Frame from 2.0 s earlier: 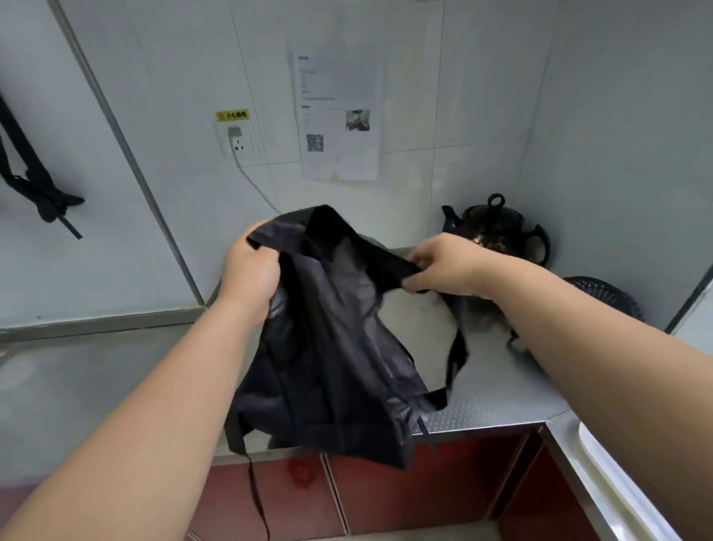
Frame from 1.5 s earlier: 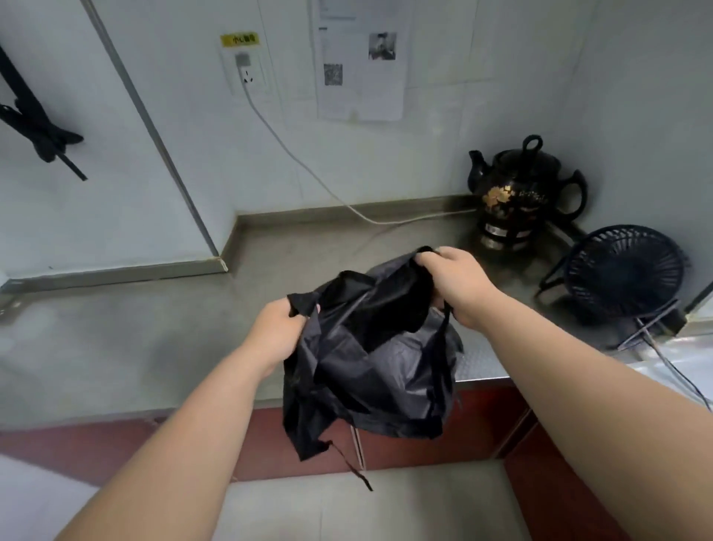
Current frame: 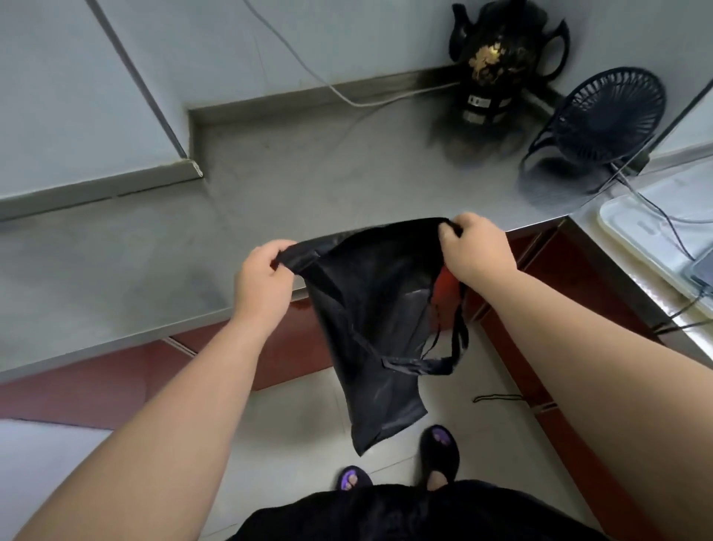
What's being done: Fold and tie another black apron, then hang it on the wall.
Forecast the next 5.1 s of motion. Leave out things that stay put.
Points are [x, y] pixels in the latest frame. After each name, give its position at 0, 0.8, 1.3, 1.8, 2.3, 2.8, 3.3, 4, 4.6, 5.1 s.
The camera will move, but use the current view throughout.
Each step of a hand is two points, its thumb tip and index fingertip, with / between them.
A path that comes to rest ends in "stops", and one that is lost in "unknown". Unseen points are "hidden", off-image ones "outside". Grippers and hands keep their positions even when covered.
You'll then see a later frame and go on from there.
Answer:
black apron: [377, 318] [297, 302] [301, 286] [298, 262] [328, 191] [328, 130] [327, 203] [317, 210] [314, 201] [309, 199]
left hand: [288, 260]/[305, 250] [168, 234]/[182, 196] [163, 204]/[182, 202] [178, 160]/[198, 182] [227, 45]/[233, 24] outside [266, 174]/[258, 170] [265, 209]/[251, 190] [243, 243]/[211, 239] [237, 251]/[218, 251]
right hand: [444, 219]/[447, 231] [384, 164]/[396, 163] [372, 151]/[380, 167] [383, 117]/[383, 134] [383, 3]/outside outside [321, 143]/[325, 135] [304, 197]/[306, 172] [283, 235]/[294, 206] [278, 251]/[280, 232]

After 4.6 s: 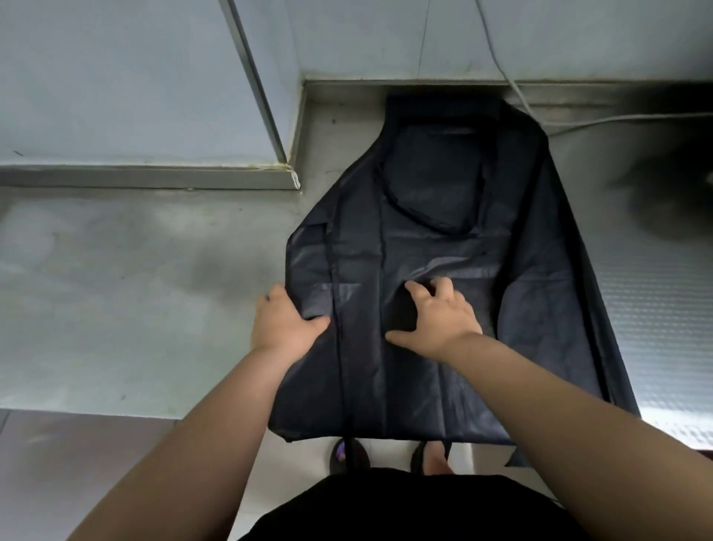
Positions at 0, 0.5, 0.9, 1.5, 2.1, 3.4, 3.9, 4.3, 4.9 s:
black apron: [440, 284] [437, 290] [434, 301] [487, 322] [507, 309] [515, 306] [520, 314] [514, 315] [511, 304]
left hand: [328, 315]/[289, 290] [317, 337]/[293, 321] [308, 362]/[312, 344] [384, 353]/[409, 334] [414, 355]/[416, 341] [383, 436]/[390, 439] [425, 467]/[424, 445] [438, 496]/[439, 490] [415, 321]/[418, 317]
right hand: [384, 328]/[409, 276] [371, 350]/[379, 311] [367, 369]/[371, 313] [395, 429]/[397, 374] [410, 373]/[416, 372] [478, 417]/[486, 373] [441, 425]/[407, 382] [434, 433]/[407, 370] [509, 275]/[503, 254]

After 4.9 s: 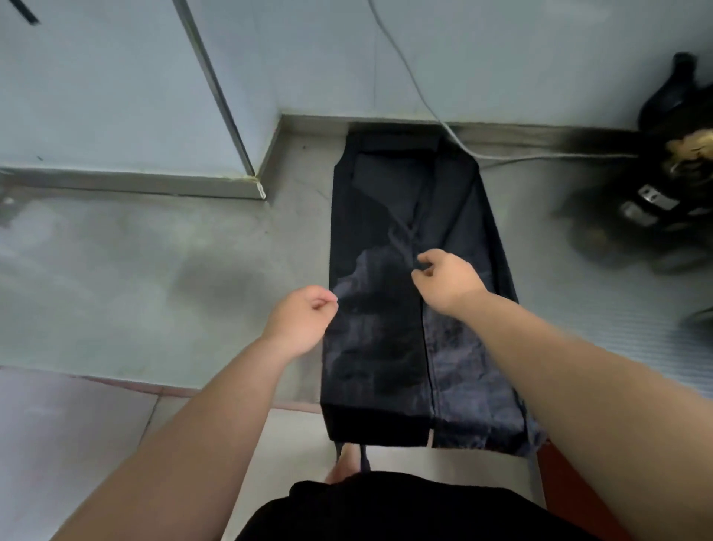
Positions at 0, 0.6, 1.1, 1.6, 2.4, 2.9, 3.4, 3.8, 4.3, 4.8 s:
black apron: [418, 290] [403, 271] [414, 243] [415, 244] [407, 282] [410, 281] [413, 281] [413, 286] [412, 282] [413, 272]
left hand: [335, 299]/[340, 297] [355, 237]/[361, 223] [365, 204]/[363, 186] [366, 144]/[358, 123] [367, 276]/[369, 234] [364, 280]/[363, 243] [441, 284]/[433, 260] [430, 272]/[424, 261] [412, 242]/[395, 260] [386, 257]/[380, 236]
right hand: [415, 265]/[418, 251] [407, 220]/[421, 228] [432, 129]/[428, 131] [421, 151]/[424, 152] [384, 237]/[394, 234] [453, 208]/[471, 173] [474, 280]/[476, 286] [480, 269]/[479, 279] [434, 282]/[452, 257] [430, 250]/[450, 229]

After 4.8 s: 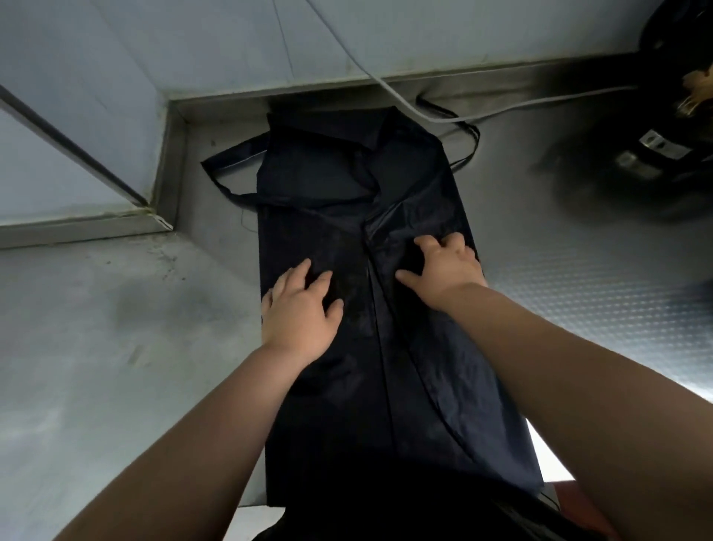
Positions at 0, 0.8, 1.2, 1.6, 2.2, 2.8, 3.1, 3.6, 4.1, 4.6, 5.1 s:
black apron: [379, 301] [377, 295] [384, 318] [381, 303] [375, 281] [378, 260] [374, 253] [376, 273] [375, 292] [376, 278] [383, 311]
left hand: [342, 293]/[329, 261] [333, 312]/[336, 286] [370, 354]/[360, 324] [406, 302]/[384, 283] [281, 204]/[265, 188] [353, 210]/[355, 183] [358, 212]/[345, 181] [350, 222]/[328, 186] [338, 323]/[311, 281] [335, 308]/[325, 277] [361, 434]/[353, 403]
right hand: [395, 271]/[416, 234] [412, 306]/[412, 269] [427, 342]/[410, 323] [441, 315]/[424, 286] [398, 192]/[392, 167] [446, 167]/[447, 162] [413, 112]/[408, 108] [479, 214]/[503, 168] [395, 320]/[400, 263] [402, 296]/[403, 278] [412, 410]/[410, 369]

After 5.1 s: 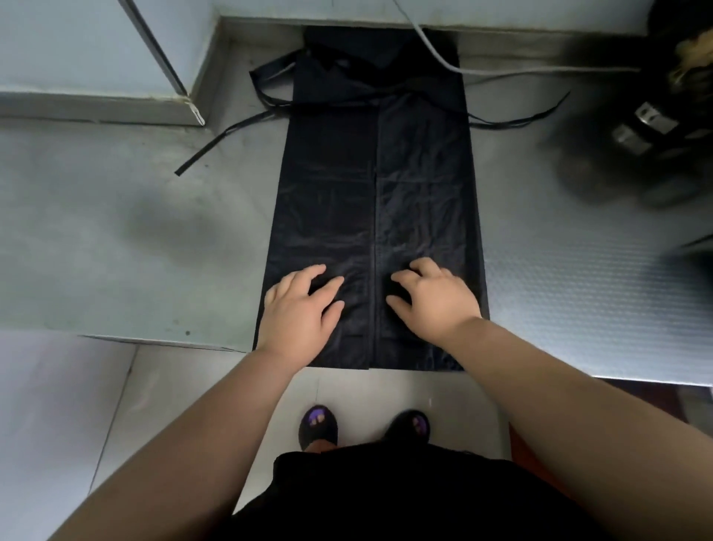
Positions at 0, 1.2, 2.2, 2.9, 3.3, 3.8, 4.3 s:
black apron: [377, 206] [375, 220] [379, 194] [380, 188] [385, 189] [379, 188] [372, 188]
left hand: [339, 305]/[336, 290] [340, 365]/[345, 364] [342, 292]/[348, 288] [365, 308]/[367, 296] [360, 310]/[364, 298] [292, 307]/[288, 292] [289, 319]/[307, 299]
right hand: [387, 294]/[392, 269] [395, 362]/[390, 345] [398, 298]/[404, 295] [430, 296]/[421, 279] [376, 310]/[364, 294] [373, 312]/[365, 290] [364, 318]/[363, 284]

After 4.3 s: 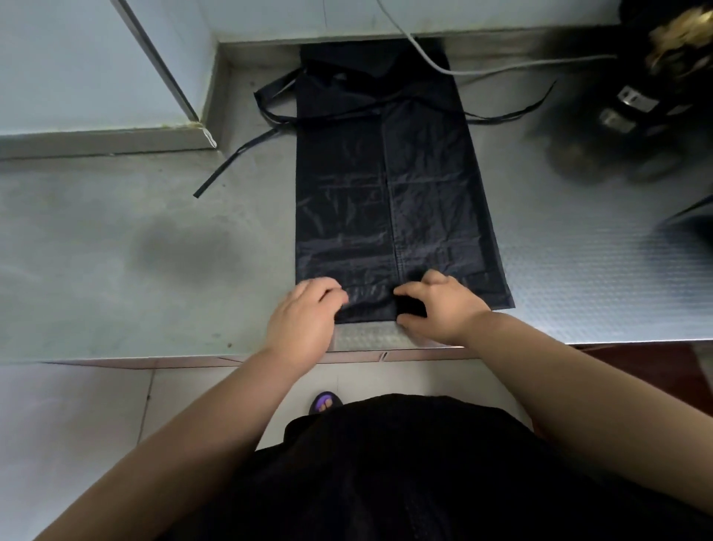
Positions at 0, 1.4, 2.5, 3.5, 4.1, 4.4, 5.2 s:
black apron: [390, 190] [389, 170] [392, 164] [386, 204] [387, 201] [385, 197] [388, 203]
left hand: [323, 321]/[338, 300] [307, 262]/[296, 273] [311, 269]/[331, 251] [290, 295]/[284, 277] [296, 307]/[305, 295] [293, 272]/[290, 271] [302, 278]/[304, 278]
right hand: [395, 312]/[389, 281] [472, 252]/[490, 235] [457, 260]/[455, 263] [483, 288]/[479, 266] [453, 305]/[467, 282] [472, 274]/[488, 257] [459, 295]/[475, 273]

